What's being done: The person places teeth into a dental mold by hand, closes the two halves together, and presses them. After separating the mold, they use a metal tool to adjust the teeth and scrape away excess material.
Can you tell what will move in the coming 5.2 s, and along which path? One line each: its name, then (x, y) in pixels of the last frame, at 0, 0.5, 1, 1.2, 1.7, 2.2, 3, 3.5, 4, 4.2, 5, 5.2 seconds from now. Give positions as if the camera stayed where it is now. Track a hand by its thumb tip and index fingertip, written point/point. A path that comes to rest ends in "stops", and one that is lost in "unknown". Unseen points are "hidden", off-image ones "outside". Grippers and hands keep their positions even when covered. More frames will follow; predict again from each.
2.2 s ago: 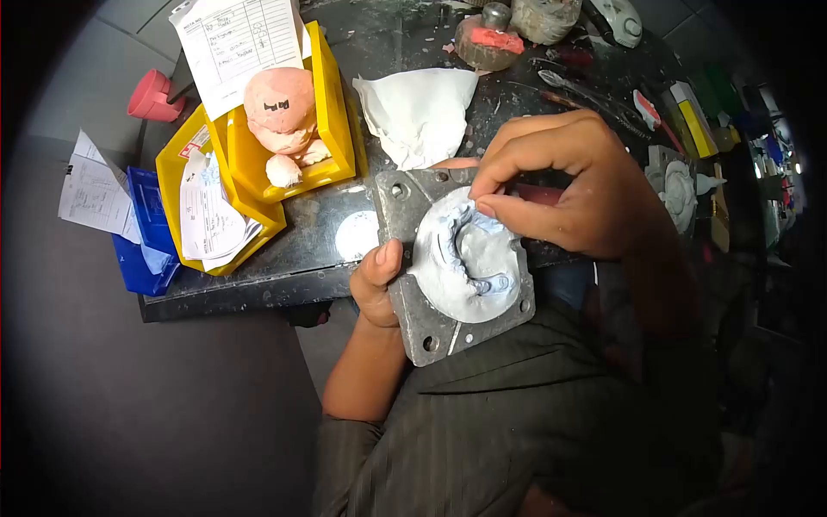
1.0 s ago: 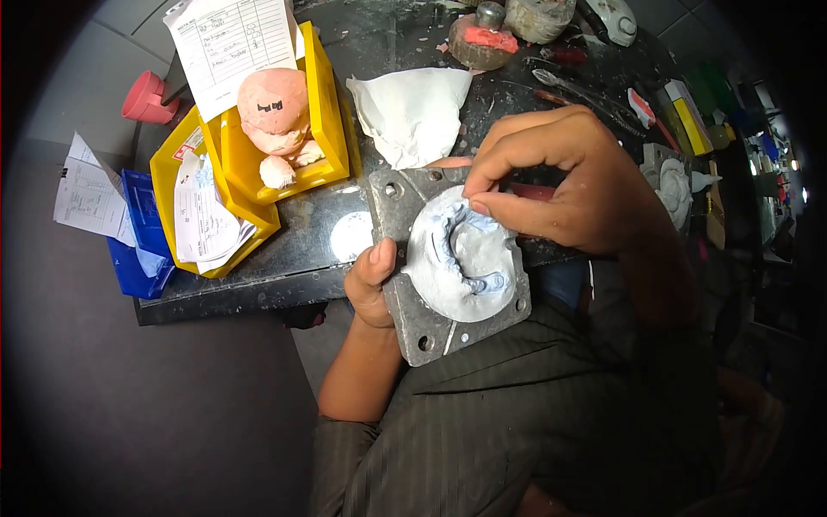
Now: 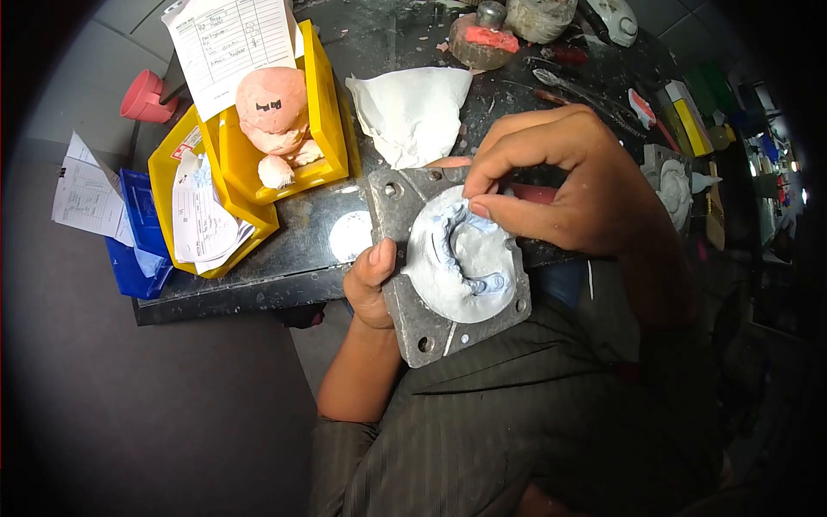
small white artificial tooth: hidden hidden (572, 163) (615, 211) (670, 417) (491, 199) (474, 207) stops

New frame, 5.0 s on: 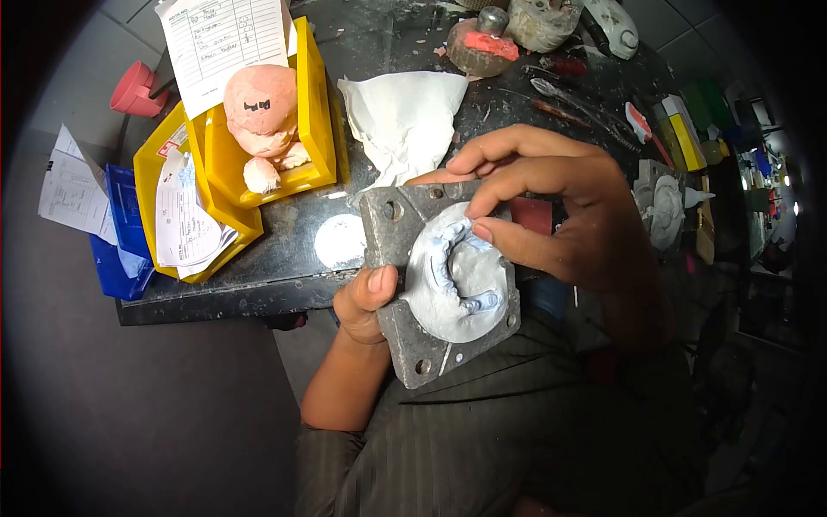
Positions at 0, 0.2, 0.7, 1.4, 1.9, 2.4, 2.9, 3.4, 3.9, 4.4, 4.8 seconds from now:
small white artificial tooth: (468, 222) (468, 223) (469, 234) (481, 266) (479, 266) (478, 260) (477, 253) stops
left hand: (380, 271)/(450, 181) (383, 271)/(451, 178) (382, 294)/(462, 172) (376, 374)/(467, 188) (361, 370)/(460, 183) (367, 353)/(465, 181) (380, 329)/(470, 176) (353, 337)/(468, 178) (346, 326)/(467, 173) (379, 290)/(475, 175) (364, 317)/(459, 177)
right hand: (490, 231)/(481, 214) (489, 231)/(481, 212) (496, 238)/(490, 225) (509, 269)/(500, 253) (509, 265)/(499, 251) (504, 257)/(496, 246) (501, 253)/(497, 244) stops

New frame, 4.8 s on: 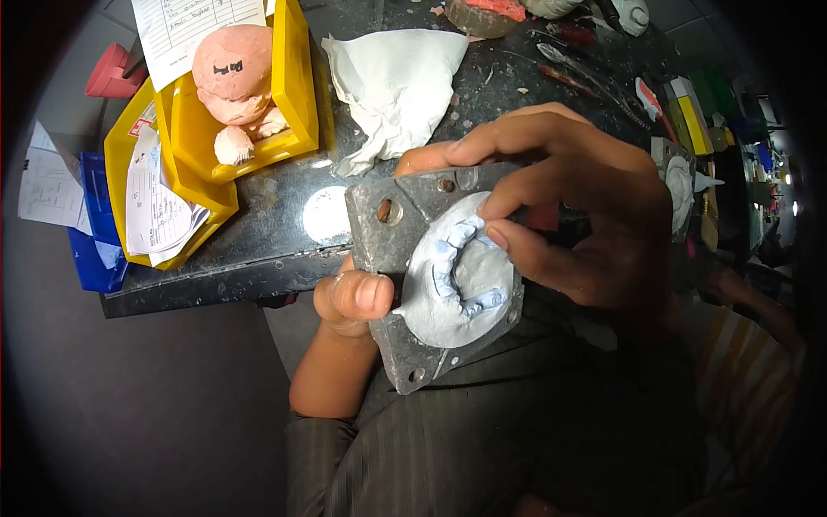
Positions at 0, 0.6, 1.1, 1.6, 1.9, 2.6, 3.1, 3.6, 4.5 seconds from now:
metal flask half with plaster dental mold: (439, 273) (440, 273) (440, 273) (443, 270) (444, 268) (451, 252) (448, 254) (448, 256) (448, 263)
small white artificial tooth: (479, 224) (480, 223) (481, 221) (481, 208) (488, 204) (543, 195) (538, 198) (610, 197) (479, 210)
left hand: (347, 311)/(460, 140) (374, 287)/(460, 142) (324, 308)/(470, 145) (351, 253)/(433, 162) (364, 246)/(438, 145) (287, 256)/(462, 137) (280, 257)/(460, 141) (298, 266)/(461, 137) (272, 269)/(458, 142)
right hand: (510, 230)/(506, 213) (511, 230)/(507, 214) (511, 227)/(507, 211) (508, 209)/(502, 200) (515, 206)/(508, 193) (557, 199)/(557, 188) (552, 199)/(550, 190) (601, 198)/(603, 181) (510, 201)/(502, 196)

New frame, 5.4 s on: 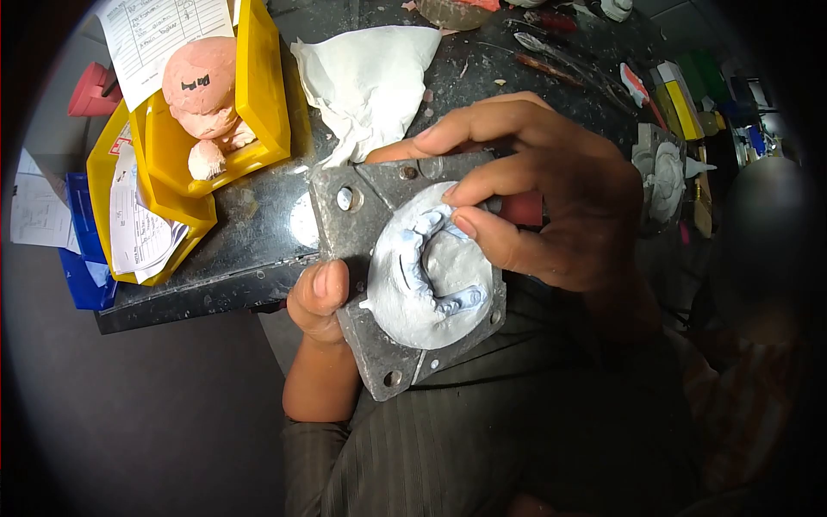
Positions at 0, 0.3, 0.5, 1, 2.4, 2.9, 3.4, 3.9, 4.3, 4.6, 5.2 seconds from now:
metal flask half with plaster dental mold: (413, 271) (414, 272) (412, 273) (410, 276) (408, 272) (393, 266) (421, 278) (439, 306) (441, 319) (439, 319) (434, 319)
small white artificial tooth: (447, 211) (447, 213) (446, 213) (443, 214) (441, 208) (421, 198) hidden hidden hidden hidden hidden
left hand: (239, 281)/(418, 137) (309, 273)/(423, 152) (326, 273)/(425, 157) (318, 270)/(421, 158) (234, 262)/(398, 142) (238, 212)/(426, 156) (490, 412)/(391, 183) (509, 385)/(411, 240) (501, 401)/(436, 259) (499, 405)/(431, 254) (498, 406)/(412, 252)
right hand: (481, 212)/(473, 206) (477, 217)/(466, 203) (475, 218)/(465, 204) (475, 218)/(464, 204) (474, 218)/(456, 193) (498, 194)/(476, 145) (490, 265)/(492, 237) (487, 293)/(496, 286) (496, 313)/(494, 304) (505, 309)/(488, 302) (496, 313)/(485, 302)

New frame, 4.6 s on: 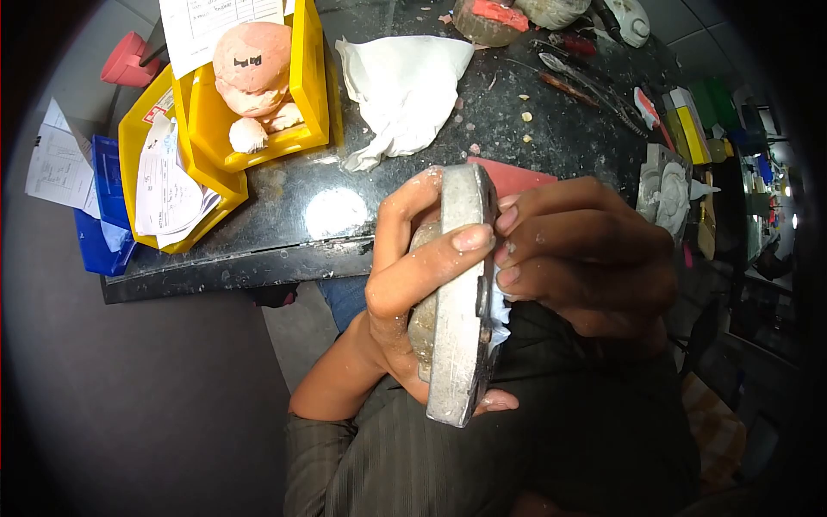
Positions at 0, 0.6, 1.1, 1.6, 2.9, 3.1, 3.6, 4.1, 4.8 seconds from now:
metal flask half with plaster dental mold: (467, 295) (463, 293) (466, 285) (471, 312) (399, 302) (412, 300) (446, 303) (420, 287) (434, 308)
small white artificial tooth: hidden hidden hidden hidden (414, 220) (425, 214) (431, 216) (436, 218) hidden
crumpled white tissue: (403, 92) (403, 92) (403, 92) (403, 92) (412, 85) (381, 115) (415, 171) (470, 11) (476, 35)
left hand: (511, 389)/(471, 225) (512, 388)/(453, 224) (497, 405)/(467, 209) (417, 386)/(468, 170) (242, 232)/(454, 172) (261, 242)/(431, 166) (274, 255)/(367, 172) (278, 225)/(453, 162) (376, 442)/(443, 179)
right hand: (524, 292)/(513, 280) (516, 296)/(510, 280) (517, 281)/(513, 273) (519, 280)/(518, 238) (453, 83)/(459, 64) (473, 150)/(476, 127) (490, 220)/(479, 202) (512, 46)/(508, 4) (503, 279)/(499, 266)

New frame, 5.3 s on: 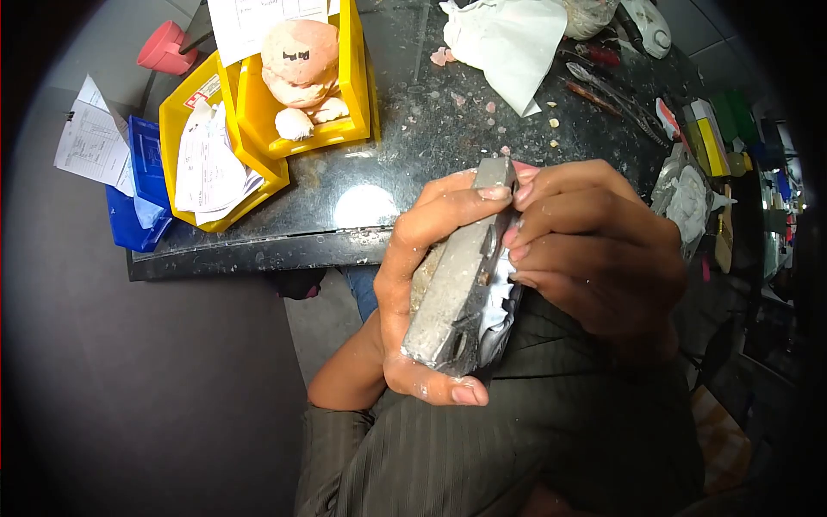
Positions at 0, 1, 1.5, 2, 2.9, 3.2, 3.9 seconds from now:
metal flask half with plaster dental mold: (468, 274) (472, 268) (462, 269) (468, 268) (471, 264) (469, 256) (523, 292)
left hand: (478, 420)/(491, 192) (415, 426)/(387, 242) (453, 398)/(398, 285) (448, 409)/(418, 288) (552, 328)/(350, 207) (546, 322)/(352, 202) (490, 358)/(514, 156)
right hand: (517, 273)/(529, 255) (552, 296)/(543, 277) (537, 297)/(540, 290) (535, 300)/(534, 287) (616, 251)/(624, 257) (625, 245)/(631, 262) (575, 291)/(579, 237)

